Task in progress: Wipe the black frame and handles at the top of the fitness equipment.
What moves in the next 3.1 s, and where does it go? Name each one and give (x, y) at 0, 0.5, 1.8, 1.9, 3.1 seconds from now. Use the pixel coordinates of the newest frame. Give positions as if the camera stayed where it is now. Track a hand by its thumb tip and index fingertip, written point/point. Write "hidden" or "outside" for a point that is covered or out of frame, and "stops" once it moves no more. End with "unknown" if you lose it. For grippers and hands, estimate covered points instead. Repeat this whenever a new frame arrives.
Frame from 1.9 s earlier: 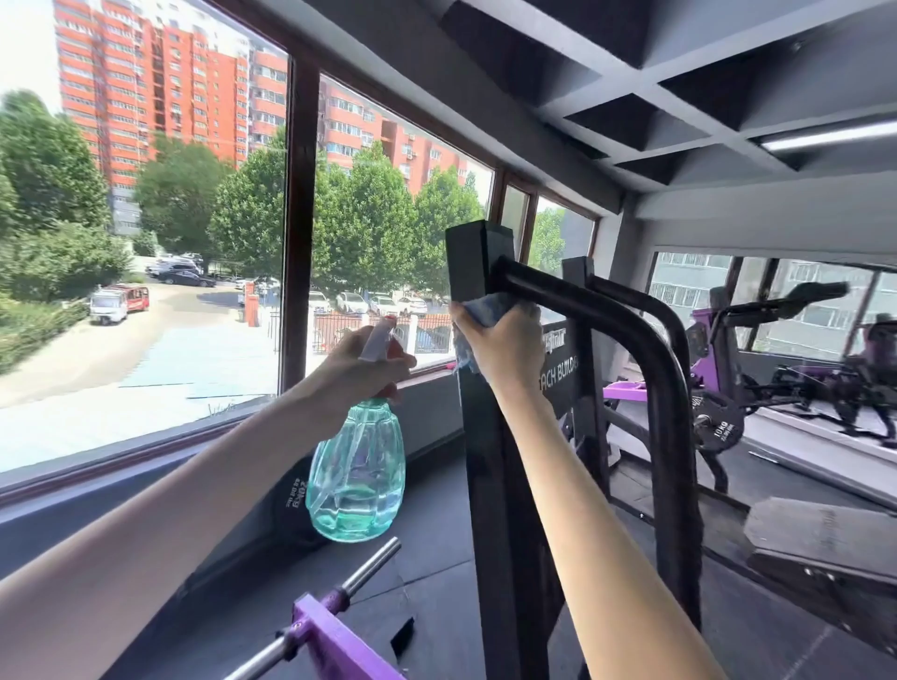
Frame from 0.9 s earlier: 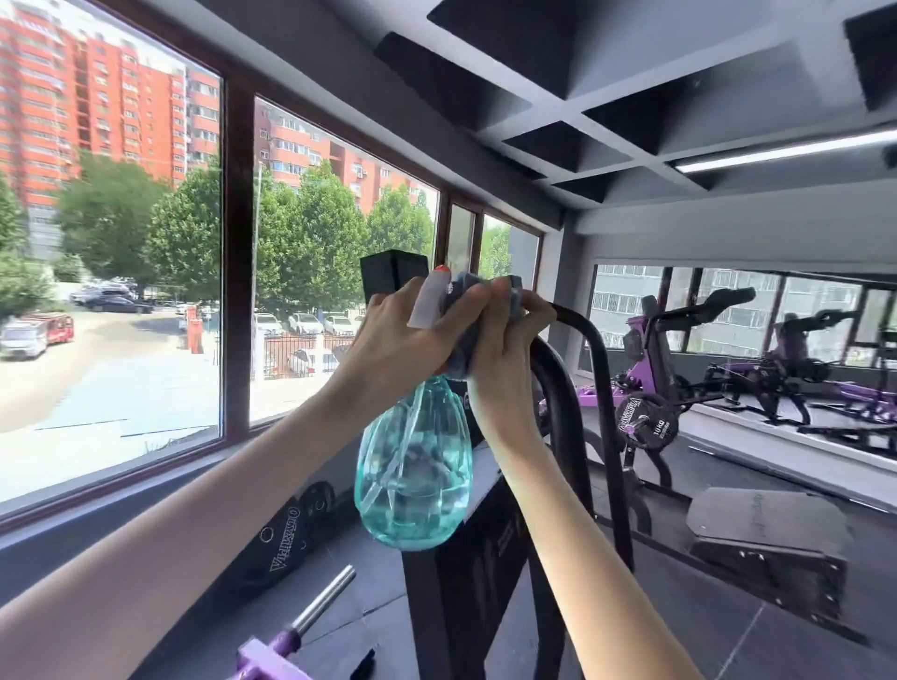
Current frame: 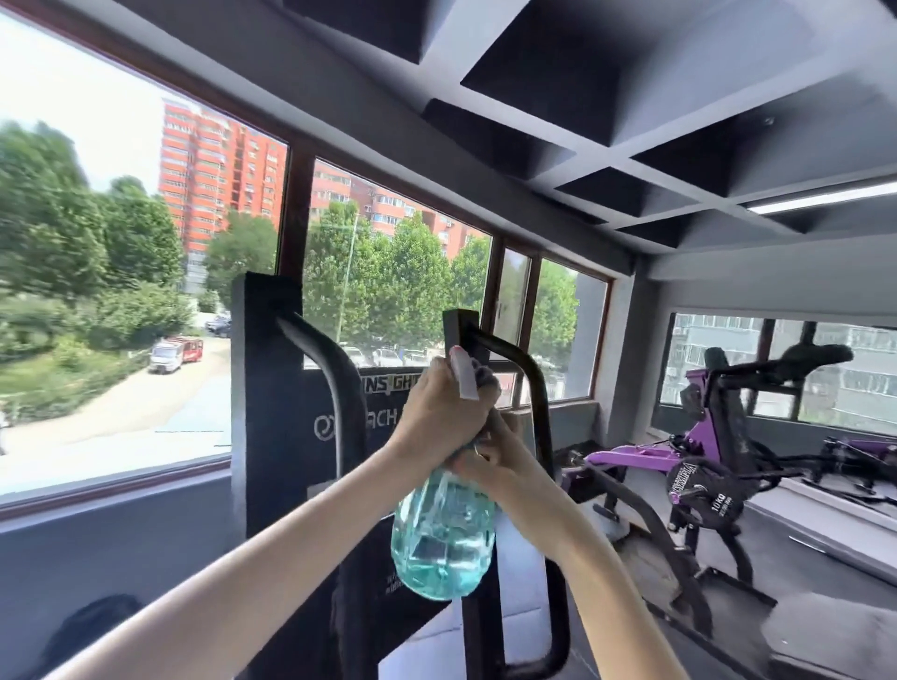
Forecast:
teal spray bottle: (448, 498) (498, 525) (480, 512) (479, 514) (471, 633)
blue-grey cleaning cloth: (482, 379) hidden (391, 397) (382, 407) (365, 454)
left hand: (498, 384)/(471, 390) (506, 461)/(515, 449) (381, 401)/(370, 392) (379, 403)/(360, 399) (374, 407)/(360, 421)
right hand: (433, 458)/(442, 401) (473, 457)/(474, 445) (458, 447)/(450, 471) (459, 448)/(452, 476) (440, 558)/(436, 592)

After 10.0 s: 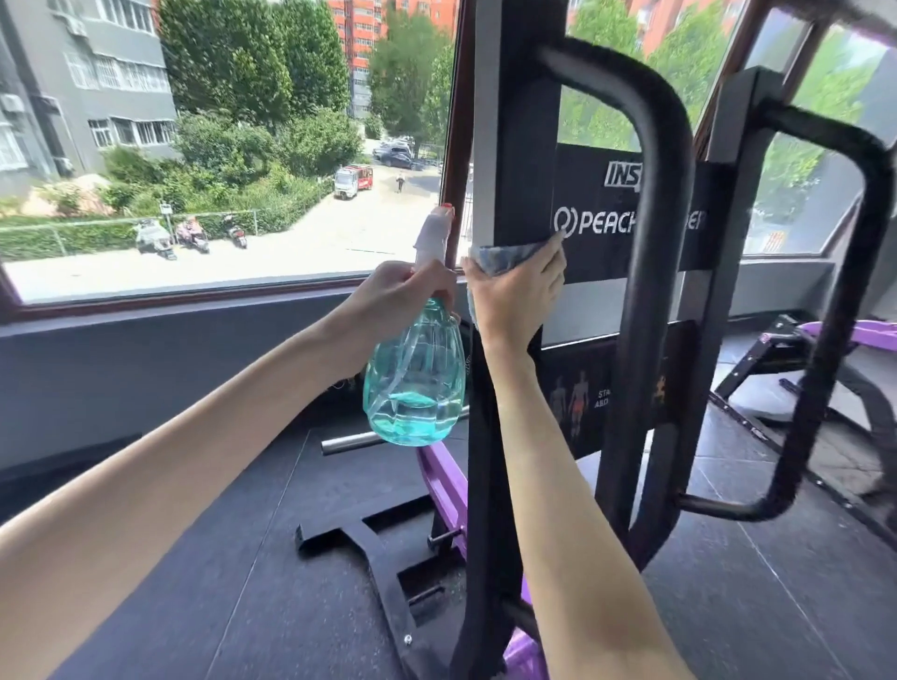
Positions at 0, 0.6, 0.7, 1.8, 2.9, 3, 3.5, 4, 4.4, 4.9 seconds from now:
teal spray bottle: (396, 356) (388, 419) (402, 421) (408, 433) (395, 440) (397, 444) (394, 451) (402, 480) (401, 476) (413, 473)
blue-grey cleaning cloth: (503, 259) (506, 305) (506, 313) (507, 303) (503, 222) (502, 192) (499, 328) (497, 435) (570, 47) (548, 54)

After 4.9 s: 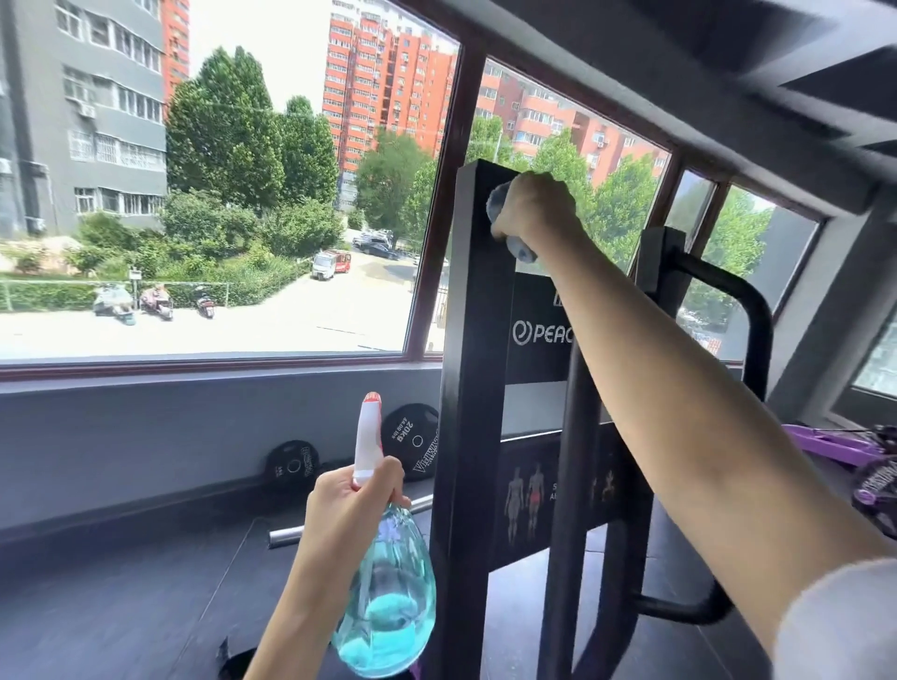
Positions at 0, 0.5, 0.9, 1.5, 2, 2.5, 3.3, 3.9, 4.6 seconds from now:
teal spray bottle: (383, 555) (382, 495) (430, 543) (432, 589) (454, 603) (448, 614) (464, 666) outside outside
blue-grey cleaning cloth: (507, 217) (566, 260) (579, 294) (575, 426) (576, 401) (574, 454) (566, 510) (551, 651) outside
left hand: (394, 479)/(395, 513) (392, 427)/(397, 456) (440, 472)/(440, 508) (445, 492)/(428, 537) (457, 509)/(448, 552) (443, 521)/(444, 570) (462, 571)/(466, 610) (421, 593)/(432, 639) (380, 623)/(387, 666)
right hand: (503, 228)/(523, 204) (536, 274)/(579, 254) (546, 306)/(572, 312) (539, 390)/(577, 390) (551, 387)/(564, 409) (539, 423)/(551, 453) (535, 502)/(548, 521) (520, 598)/(543, 610) outside

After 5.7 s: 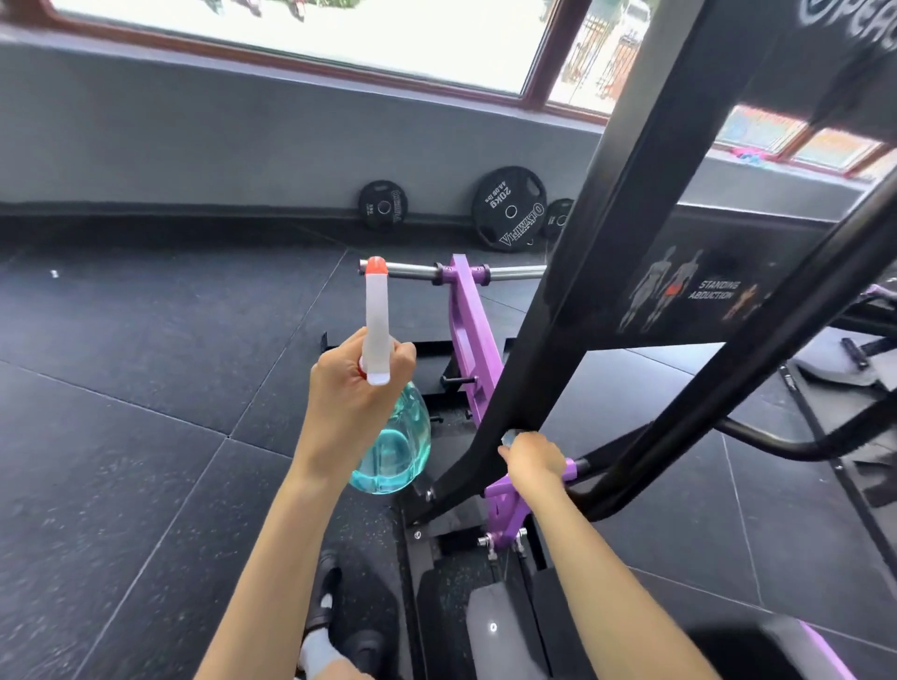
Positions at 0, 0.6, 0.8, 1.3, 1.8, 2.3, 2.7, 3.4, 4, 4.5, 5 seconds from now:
teal spray bottle: (388, 407) (393, 345) (386, 321) (424, 321) (553, 252) (850, 75) (876, 44) outside outside outside outside
blue-grey cleaning cloth: (512, 439) (537, 378) (540, 366) (553, 348) (711, 164) outside outside outside (815, 62) outside outside
left hand: (404, 337)/(390, 370) (400, 288)/(393, 316) (400, 263)/(385, 293) (441, 267)/(428, 294) (641, 122)/(606, 191) outside outside outside outside outside outside
right hand: (508, 435)/(522, 448) (506, 354)/(567, 369) (516, 331)/(588, 358) (509, 327)/(601, 328) (703, 166)/(794, 108) outside outside outside (791, 114)/(872, 37) (864, 21)/outside outside

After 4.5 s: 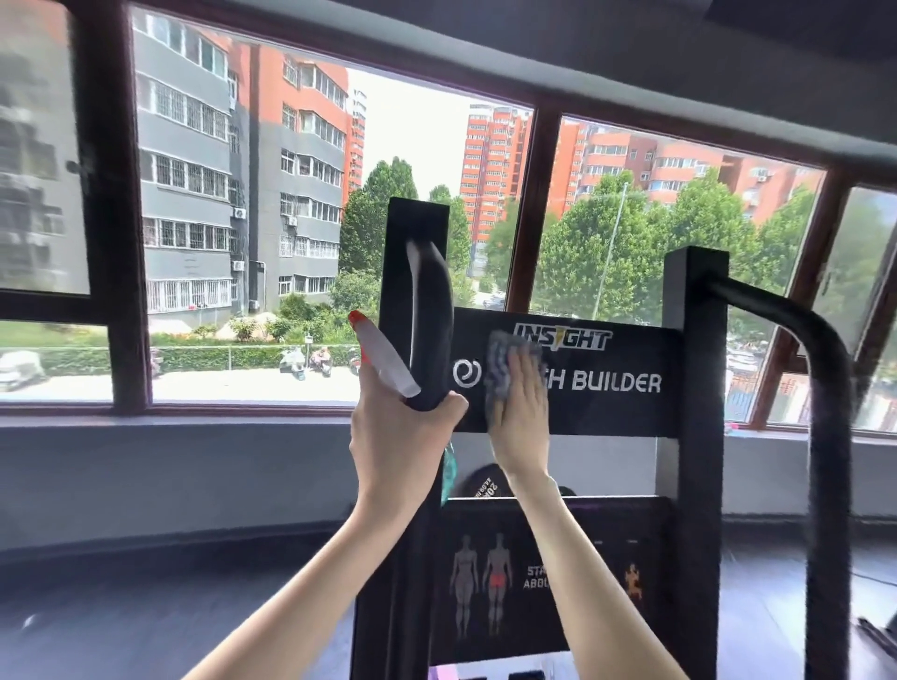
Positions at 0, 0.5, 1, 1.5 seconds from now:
blue-grey cleaning cloth: (507, 367) (479, 325) (478, 318) (647, 339)
right hand: (503, 381)/(518, 342) (457, 340)/(466, 301) (488, 341)/(470, 298) (646, 342)/(656, 317)

